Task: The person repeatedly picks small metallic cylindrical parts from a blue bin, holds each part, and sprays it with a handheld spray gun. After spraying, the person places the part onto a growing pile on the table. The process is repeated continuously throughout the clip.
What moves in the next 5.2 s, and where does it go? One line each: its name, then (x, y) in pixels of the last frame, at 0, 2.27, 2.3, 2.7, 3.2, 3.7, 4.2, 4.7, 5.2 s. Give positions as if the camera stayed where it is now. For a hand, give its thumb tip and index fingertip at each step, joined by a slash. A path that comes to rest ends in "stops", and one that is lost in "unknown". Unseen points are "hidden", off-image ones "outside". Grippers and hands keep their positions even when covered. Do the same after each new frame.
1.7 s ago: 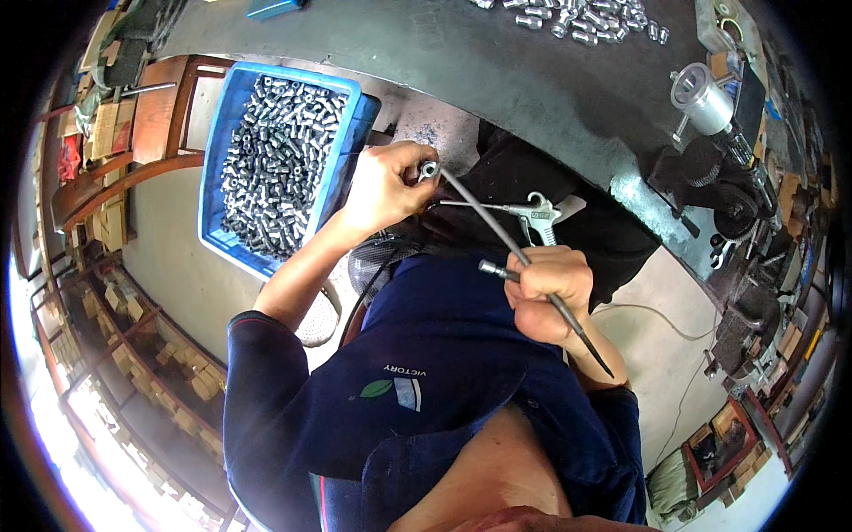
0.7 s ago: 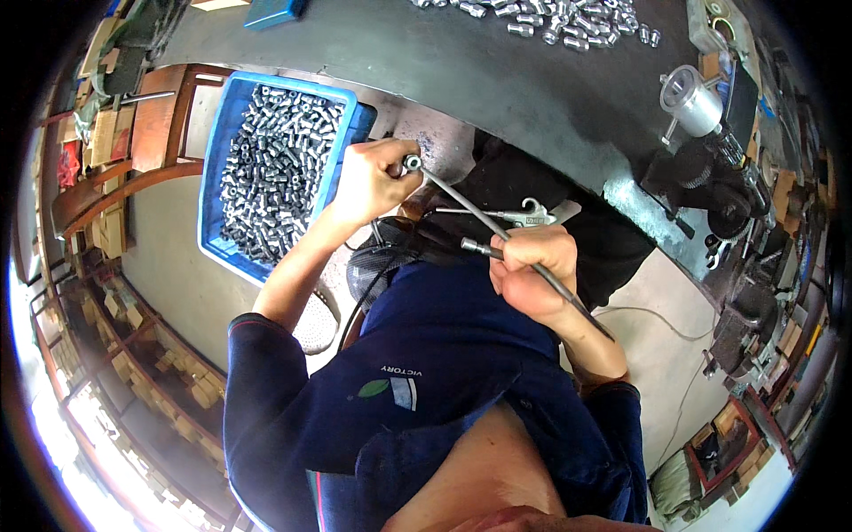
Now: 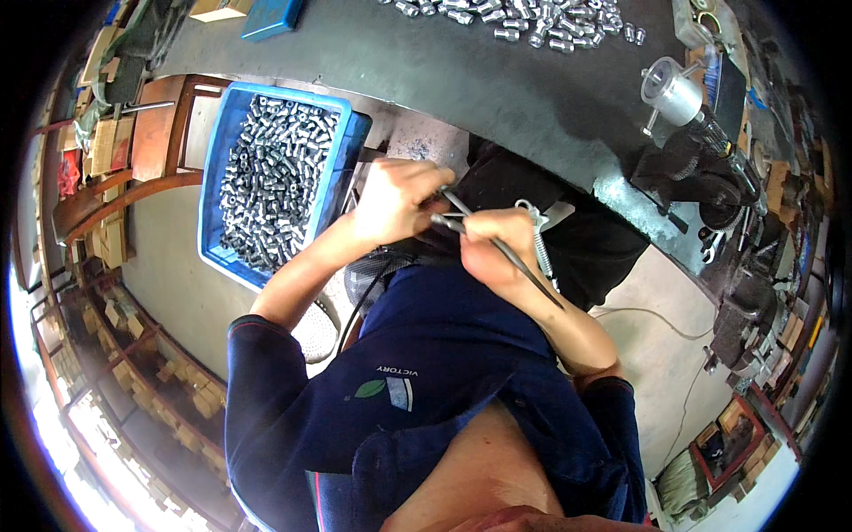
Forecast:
long round metal file: (499, 245) (516, 252) (520, 250) (521, 254) (518, 249) (512, 238) (510, 238) (521, 277) (518, 278)
short metal plug gauge: (450, 223) (496, 256) (498, 255) (497, 255) (488, 249) (476, 223) (476, 226) (495, 286) (482, 281)
small cylindrical metal fitting: hidden hidden hidden hidden (376, 173) (438, 205) (454, 210) (424, 192) (428, 195)
left hand: (437, 198)/(445, 175) (276, 191)/(278, 173) (278, 191)/(281, 176) (284, 198)/(285, 190) (365, 179)/(375, 162) (428, 177)/(451, 212) (464, 220)/(471, 206) (426, 199)/(433, 181) (430, 206)/(436, 183)
right hand: (468, 249)/(497, 252) (506, 280)/(536, 283) (508, 277)/(536, 282) (509, 274)/(530, 282) (503, 257)/(529, 274) (482, 255)/(520, 252) (478, 253)/(509, 256) (517, 301)/(544, 305) (498, 291)/(530, 297)

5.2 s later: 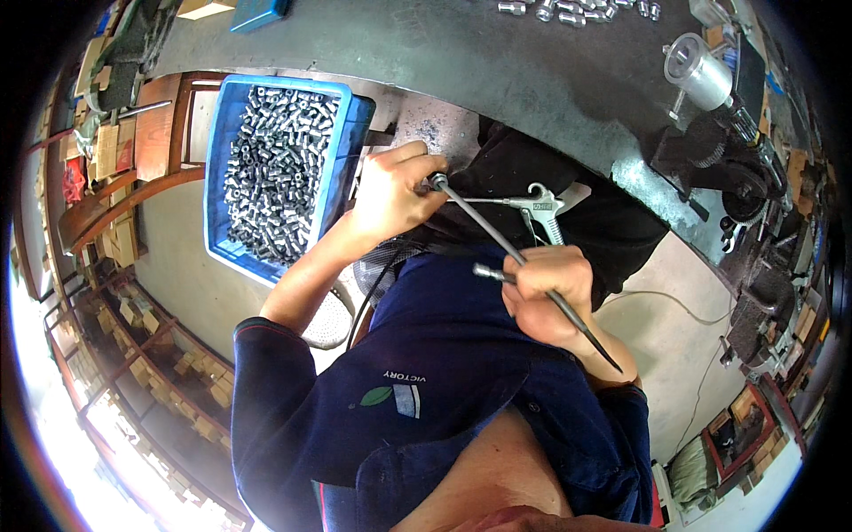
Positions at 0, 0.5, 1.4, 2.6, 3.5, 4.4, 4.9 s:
long round metal file: (532, 271) (535, 250) (538, 247) (526, 247) (526, 239) (535, 223) (532, 226)
short metal plug gauge: (494, 274) (502, 245) (512, 244) (494, 245) (490, 218) (501, 210) (500, 212)
small cylindrical metal fitting: (435, 181) (423, 125) hidden hidden hidden hidden hidden
small cylindrical metal fitting: hidden hidden hidden (290, 153) (469, 199) (465, 180) (474, 194)
left hand: (438, 193)/(443, 168) (431, 129)/(434, 108) (267, 135)/(265, 115) (298, 156)/(294, 157) (467, 182)/(476, 195) (449, 156)/(472, 183) (481, 201)/(485, 191)
right hand: (511, 284)/(545, 292) (520, 280)/(546, 279) (525, 258)/(547, 278) (491, 280)/(540, 272) (492, 263)/(527, 256) (511, 242)/(544, 243) (508, 242)/(535, 246)

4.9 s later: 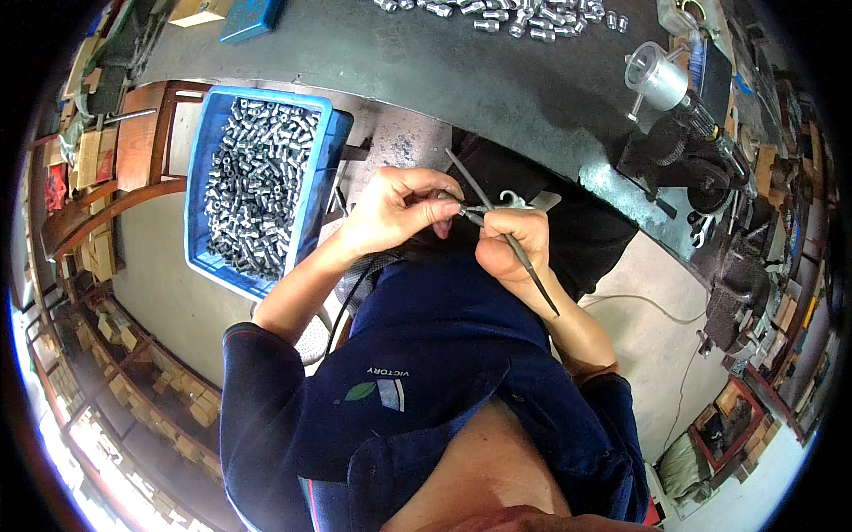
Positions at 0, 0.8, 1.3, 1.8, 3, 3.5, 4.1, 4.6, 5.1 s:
long round metal file: (505, 229) (522, 256) (506, 261) (533, 239) (504, 245) (510, 245) (511, 243) (506, 242) (504, 240)
short metal plug gauge: (474, 217) (498, 260) (468, 261) (504, 239) (481, 245) (485, 245) (482, 240) (472, 232) (472, 225)
small cylindrical metal fitting: (449, 201) (407, 171) (423, 181) (452, 105) hidden hidden hidden hidden hidden
small cylindrical metal fitting: hidden hidden hidden hidden hidden hidden (298, 158) (433, 211) (448, 209)
left hand: (455, 207)/(459, 198) (414, 176)/(417, 162) (421, 190)/(426, 171) (450, 108)/(458, 91) (271, 188)/(264, 185) (270, 187)/(266, 180) (297, 162)/(303, 157) (423, 185)/(439, 211) (456, 214)/(458, 203)
right hand: (483, 245)/(508, 248) (512, 279)/(539, 285) (483, 279)/(514, 280) (513, 265)/(541, 273) (483, 265)/(519, 269) (491, 264)/(520, 268) (493, 259)/(518, 264) (487, 259)/(514, 257) (477, 254)/(502, 252)

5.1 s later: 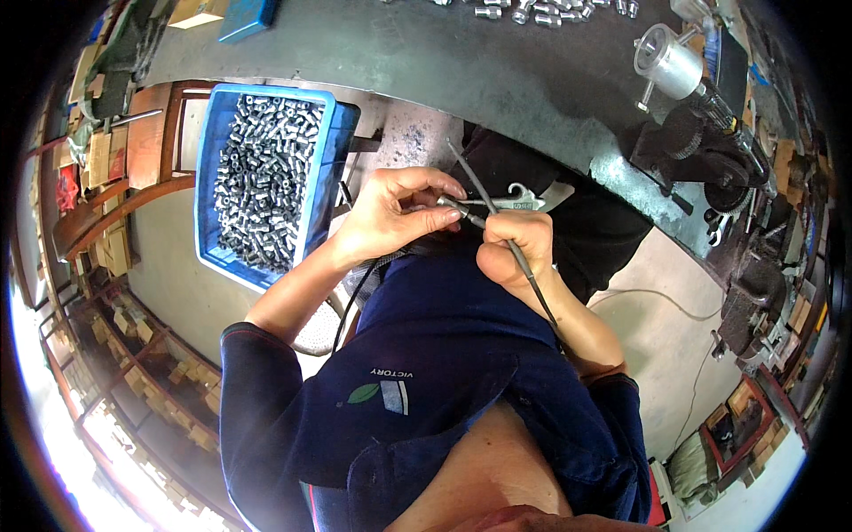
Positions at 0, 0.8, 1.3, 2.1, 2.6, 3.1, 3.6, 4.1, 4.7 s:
long round metal file: (509, 235) (512, 263) (537, 242) (522, 241) (519, 245) (515, 241) (510, 235) (499, 236) (530, 231)
short metal plug gauge: (475, 221) (479, 269) (506, 239) (496, 245) (495, 246) (488, 240) (473, 227) (464, 223) (498, 225)
small cylindrical metal fitting: (450, 205) (416, 179) (439, 124) hidden hidden hidden hidden hidden hidden
small cylindrical metal fitting: hidden hidden hidden hidden hidden (290, 159) (428, 206) (445, 216) (432, 175)
left hand: (457, 210)/(460, 197) (417, 190)/(421, 169) (432, 130)/(440, 109) (266, 162)/(267, 138) (290, 203)/(290, 195) (291, 171)/(288, 159) (424, 216)/(438, 196) (440, 230)/(456, 209) (438, 188)/(446, 174)
right hand: (480, 250)/(507, 249) (508, 286)/(531, 288) (524, 262)/(549, 270) (509, 267)/(536, 270) (496, 270)/(534, 273) (493, 266)/(526, 269) (481, 260)/(523, 255) (477, 254)/(505, 248) (512, 245)/(538, 258)

